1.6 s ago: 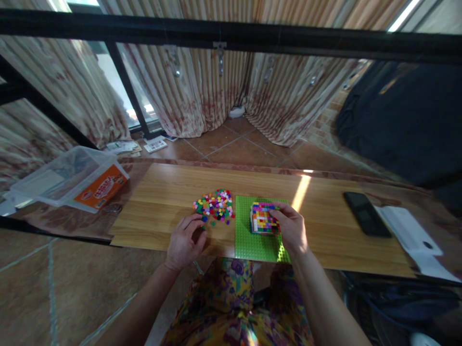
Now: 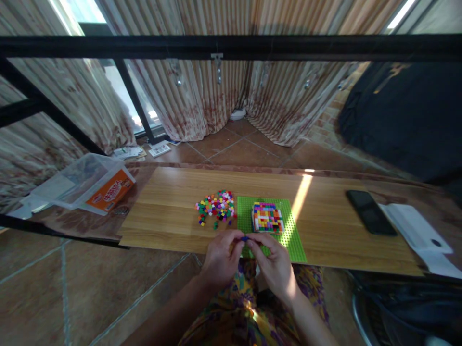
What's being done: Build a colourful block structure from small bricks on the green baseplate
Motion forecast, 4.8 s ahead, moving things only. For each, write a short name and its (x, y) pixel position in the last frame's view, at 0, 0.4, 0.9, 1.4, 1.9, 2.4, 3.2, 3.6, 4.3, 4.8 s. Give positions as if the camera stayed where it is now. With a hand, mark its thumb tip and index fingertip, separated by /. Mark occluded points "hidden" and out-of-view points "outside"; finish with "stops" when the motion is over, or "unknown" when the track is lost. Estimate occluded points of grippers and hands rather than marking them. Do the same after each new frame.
small dark blue brick: (245, 238) (271, 223) (276, 209) (277, 208) (277, 207) hidden hidden hidden hidden hidden
small black brick: hidden hidden hidden hidden hidden (237, 220) (260, 255) (294, 243) (282, 209) (278, 208)
left hand: (241, 241)/(246, 239) (230, 229)/(234, 221) (223, 219)/(221, 215) (222, 220)/(221, 217) (221, 219)/(221, 217) (237, 225)/(235, 221) (263, 262)/(255, 253) (221, 223)/(224, 223) (215, 217)/(218, 215) (214, 216)/(218, 215)
right hand: (249, 242)/(243, 238) (274, 226)/(271, 224) (278, 211)/(278, 210) (276, 208)/(278, 206) (275, 208)/(276, 206) (276, 229)/(272, 225) (263, 260)/(258, 258) (300, 244)/(297, 242) (286, 212)/(282, 210) (280, 213)/(280, 213)

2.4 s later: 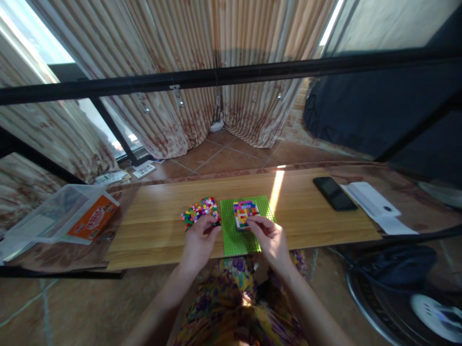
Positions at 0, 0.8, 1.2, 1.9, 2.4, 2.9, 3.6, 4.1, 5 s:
small black brick: (218, 223) (236, 248) (268, 232) (258, 205) stops
left hand: (218, 227)/(217, 224) (238, 253)/(233, 248) (204, 228)/(208, 228) (200, 225)/(203, 222) (199, 224)/(202, 222) (198, 224)/(201, 221) (195, 220)/(195, 215) stops
right hand: (250, 223)/(248, 221) (238, 251)/(236, 251) (272, 232)/(272, 231) (261, 207)/(258, 207) (256, 209)/(257, 209) (257, 202)/(259, 203) (256, 204)/(256, 205) (281, 211)/(280, 213) (277, 213)/(276, 214)

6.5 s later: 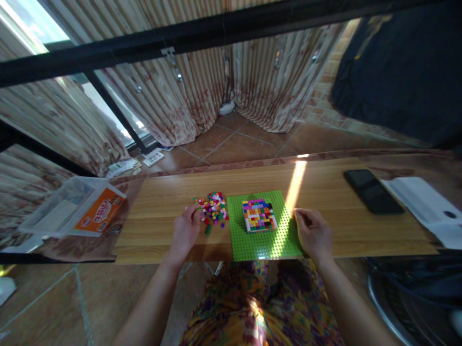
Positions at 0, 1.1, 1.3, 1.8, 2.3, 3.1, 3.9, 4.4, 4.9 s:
small pink brick: (200, 209) (246, 209) (247, 209) (249, 209) (248, 208) (246, 208) hidden hidden hidden
left hand: (200, 211)/(204, 209) (245, 213)/(247, 215) (246, 211)/(247, 213) (248, 213)/(248, 216) (249, 210)/(244, 211) (253, 209)/(244, 212) (185, 214)/(188, 212) (196, 207)/(199, 204) (200, 209)/(202, 204)

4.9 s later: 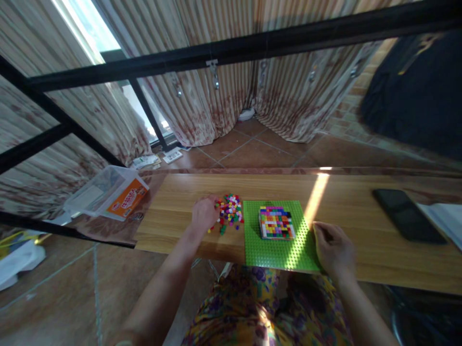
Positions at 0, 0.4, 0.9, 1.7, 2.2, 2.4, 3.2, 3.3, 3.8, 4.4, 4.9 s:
small magenta brick: hidden hidden hidden (225, 204) (254, 218) (261, 219) (268, 216) stops
left hand: (216, 208)/(218, 204) (217, 209)/(217, 205) (217, 207)/(220, 205) (222, 212)/(226, 205) (250, 224)/(256, 222) (259, 224)/(264, 223) (267, 219)/(268, 220) (266, 219)/(268, 219) (268, 219)/(271, 213) (269, 219)/(273, 220) (267, 219)/(274, 216)

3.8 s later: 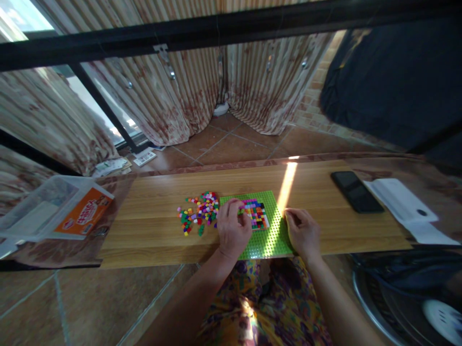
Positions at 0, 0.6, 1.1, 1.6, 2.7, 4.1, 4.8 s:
small red brick: hidden hidden hidden hidden hidden (199, 222) (209, 223)
left hand: (243, 214)/(245, 208) (244, 214)/(248, 214) (242, 214)/(248, 211) (242, 214)/(246, 212) (244, 211)/(236, 204) (179, 218)/(183, 210) (179, 218)/(183, 210)
right hand: (287, 213)/(284, 214) (287, 213)/(284, 214) (287, 213)/(283, 214) (287, 213)/(284, 214) (287, 214)/(284, 214) (200, 225)/(199, 223) (211, 226)/(208, 219)

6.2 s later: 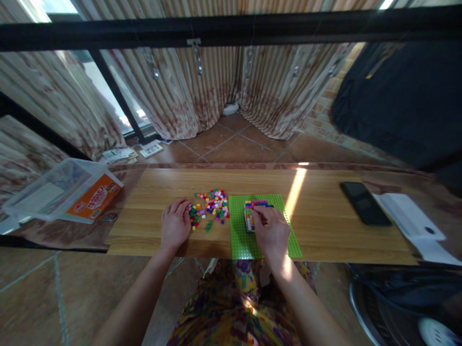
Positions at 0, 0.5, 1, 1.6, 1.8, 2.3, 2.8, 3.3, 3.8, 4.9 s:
left hand: (188, 211)/(191, 203) (188, 211)/(191, 203) (187, 211)/(190, 203) (188, 211)/(191, 203) (187, 211)/(190, 203) (187, 211)/(191, 205) (188, 214)/(193, 208) (194, 219)/(197, 212) (193, 218)/(197, 213) (201, 210)/(204, 208)

